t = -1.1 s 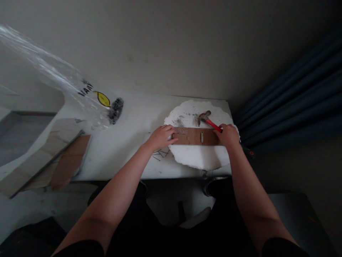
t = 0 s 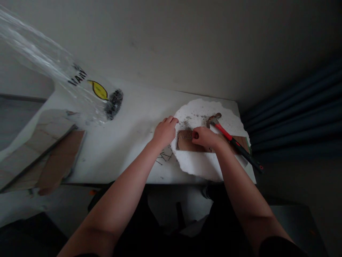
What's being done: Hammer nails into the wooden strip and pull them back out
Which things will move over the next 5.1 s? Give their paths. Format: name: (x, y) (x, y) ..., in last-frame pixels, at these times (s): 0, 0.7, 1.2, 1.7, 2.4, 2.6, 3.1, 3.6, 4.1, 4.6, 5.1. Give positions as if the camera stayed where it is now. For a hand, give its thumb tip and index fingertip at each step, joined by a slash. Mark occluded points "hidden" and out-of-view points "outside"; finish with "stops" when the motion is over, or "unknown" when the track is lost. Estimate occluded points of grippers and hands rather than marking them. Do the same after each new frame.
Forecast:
left hand: (172, 127)/(178, 124) (173, 129)/(177, 126) (176, 130)/(177, 126) (179, 131)/(178, 126) stops

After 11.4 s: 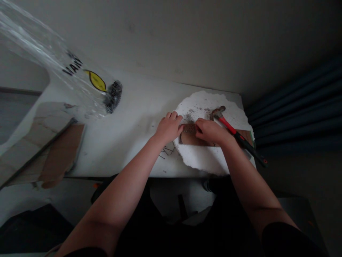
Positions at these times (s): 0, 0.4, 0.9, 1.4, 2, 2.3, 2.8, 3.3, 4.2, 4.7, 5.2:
left hand: (183, 126)/(181, 120) (183, 126)/(181, 121) (196, 130)/(196, 129) (159, 139)/(160, 140) (170, 144)/(169, 142) (172, 144)/(169, 142) (173, 143)/(171, 142) stops
right hand: (198, 133)/(197, 131) (199, 132)/(199, 131) (200, 125)/(200, 126) (198, 133)/(197, 133) (196, 134)/(196, 133) stops

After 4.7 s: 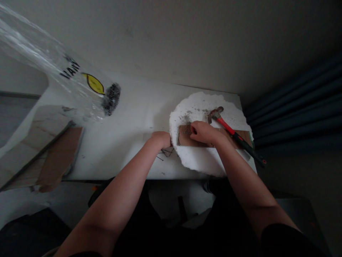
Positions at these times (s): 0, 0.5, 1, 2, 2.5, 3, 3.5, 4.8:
left hand: (173, 145)/(169, 144) (173, 146)/(170, 143) (174, 145)/(170, 144) (174, 145)/(170, 143) (174, 145)/(170, 144) (172, 145)/(169, 144) (185, 127)/(184, 127) (169, 149)/(170, 147)

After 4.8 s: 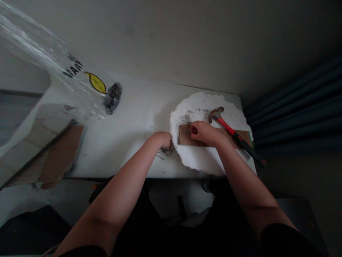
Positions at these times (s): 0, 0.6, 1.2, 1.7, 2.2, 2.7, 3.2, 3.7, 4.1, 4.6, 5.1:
small metal nail: hidden hidden hidden hidden hidden (184, 127) (167, 134) hidden hidden hidden hidden
left hand: (169, 149)/(170, 146) (173, 150)/(174, 146) (173, 150)/(174, 146) (174, 150)/(175, 145) (171, 147)/(170, 145) (185, 133)/(185, 133) (165, 142)/(162, 142) (162, 148)/(162, 146) stops
right hand: (193, 135)/(193, 134) (193, 135)/(192, 134) (192, 135)/(192, 134) (192, 134)/(192, 134) (192, 130)/(193, 131) (184, 126)/(186, 129) (192, 134)/(191, 134) stops

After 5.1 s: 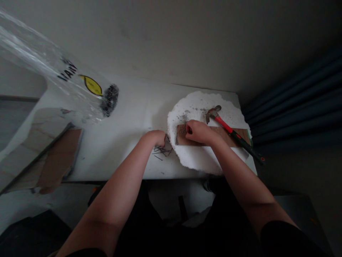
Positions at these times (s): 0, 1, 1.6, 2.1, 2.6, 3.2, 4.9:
left hand: (162, 148)/(163, 146) (163, 147)/(163, 145) (163, 146)/(163, 145) (165, 145)/(164, 144) (171, 113)/(170, 111) (186, 136)/(186, 136) (161, 149)/(162, 146)
right hand: (188, 134)/(188, 133) (186, 135)/(187, 132) (188, 133)/(188, 133) (188, 133)/(189, 132) (190, 132)/(192, 131) (185, 128)/(188, 129) (186, 134)/(187, 133)

